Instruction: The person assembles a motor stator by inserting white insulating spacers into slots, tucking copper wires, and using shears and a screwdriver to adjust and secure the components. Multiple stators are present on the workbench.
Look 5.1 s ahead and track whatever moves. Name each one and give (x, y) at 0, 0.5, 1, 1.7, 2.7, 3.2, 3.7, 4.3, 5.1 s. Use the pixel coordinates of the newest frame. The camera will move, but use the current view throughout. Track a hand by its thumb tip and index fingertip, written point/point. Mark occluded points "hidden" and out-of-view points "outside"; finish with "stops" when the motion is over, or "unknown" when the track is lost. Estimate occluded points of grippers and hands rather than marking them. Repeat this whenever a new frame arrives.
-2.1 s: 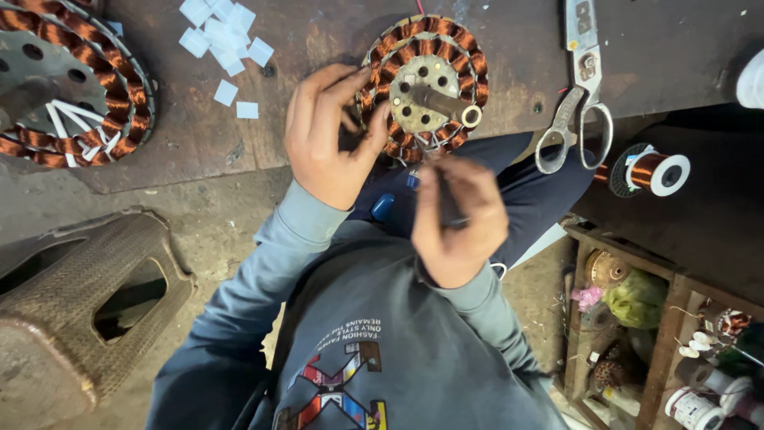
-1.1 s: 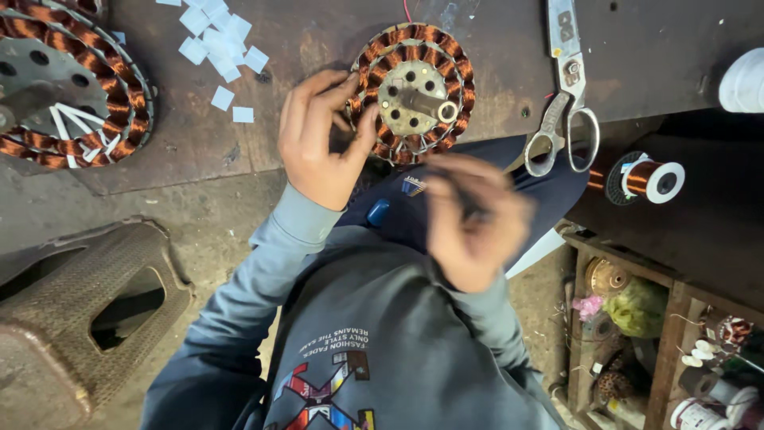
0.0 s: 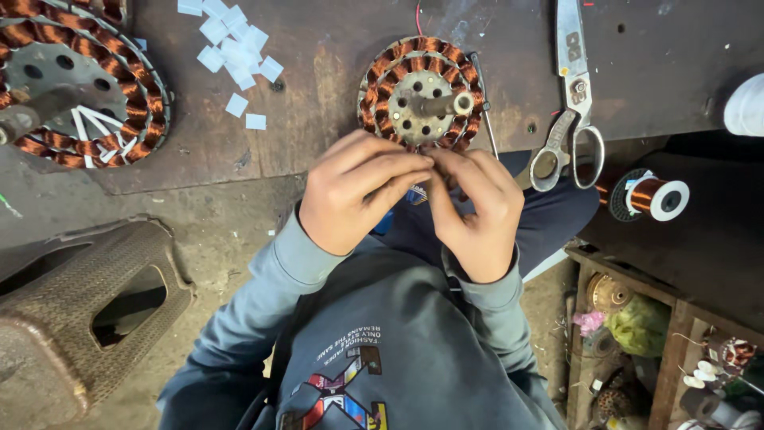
copper-wound motor stator: (421, 99) (421, 99) (421, 99) (424, 107) (427, 110) (420, 112) (425, 106) (424, 103) (406, 89)
left hand: (420, 178)/(420, 155) (428, 228)/(437, 206) (380, 157)/(367, 131) (379, 133)/(356, 85) (381, 137)/(361, 89) (376, 146)/(364, 99) (427, 208)/(435, 196) (438, 165)/(448, 150) (430, 147)/(431, 132)
right hand: (434, 173)/(436, 150) (421, 186)/(430, 156) (422, 168)/(429, 158) (422, 160)/(429, 155) (424, 162)/(430, 154) (432, 184)/(442, 170) (441, 161)/(425, 167) (469, 169)/(474, 163) (439, 151)/(445, 150)

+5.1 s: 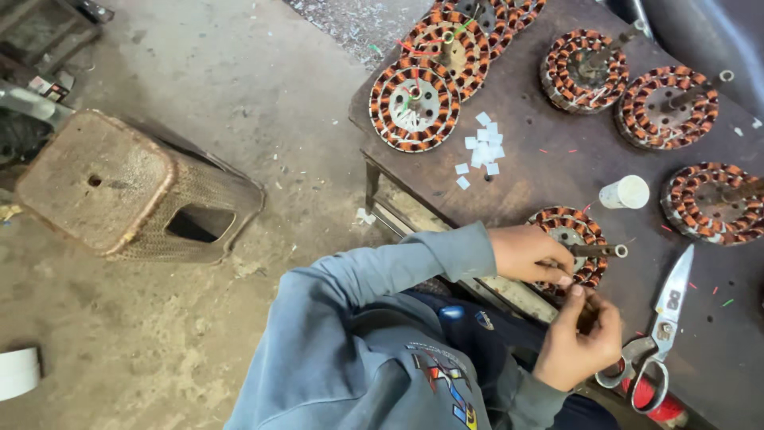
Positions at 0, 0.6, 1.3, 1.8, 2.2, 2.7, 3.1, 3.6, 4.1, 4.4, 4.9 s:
copper-wound motor stator: (565, 247) (565, 250) (571, 251) (570, 251) (569, 250) (574, 250) (566, 244) (563, 249) (565, 253) (575, 254) (566, 265)
left hand: (563, 285)/(564, 280) (564, 287)/(571, 283) (563, 295)/(569, 288) (562, 294)/(569, 288) (557, 291)/(566, 287) (557, 289)/(564, 283) (540, 297)/(543, 264) (546, 301)/(545, 280) (543, 290)/(542, 279) (551, 288)/(546, 273) (556, 292)/(552, 284)
right hand: (577, 287)/(578, 291) (565, 294)/(572, 296) (581, 296)/(589, 300) (579, 297)/(576, 294) (577, 296)/(563, 295) (577, 292)/(565, 289) (573, 315)/(572, 308) (573, 285)/(575, 279) (581, 289)/(571, 289) (581, 302)/(586, 290) (559, 397)/(555, 392)

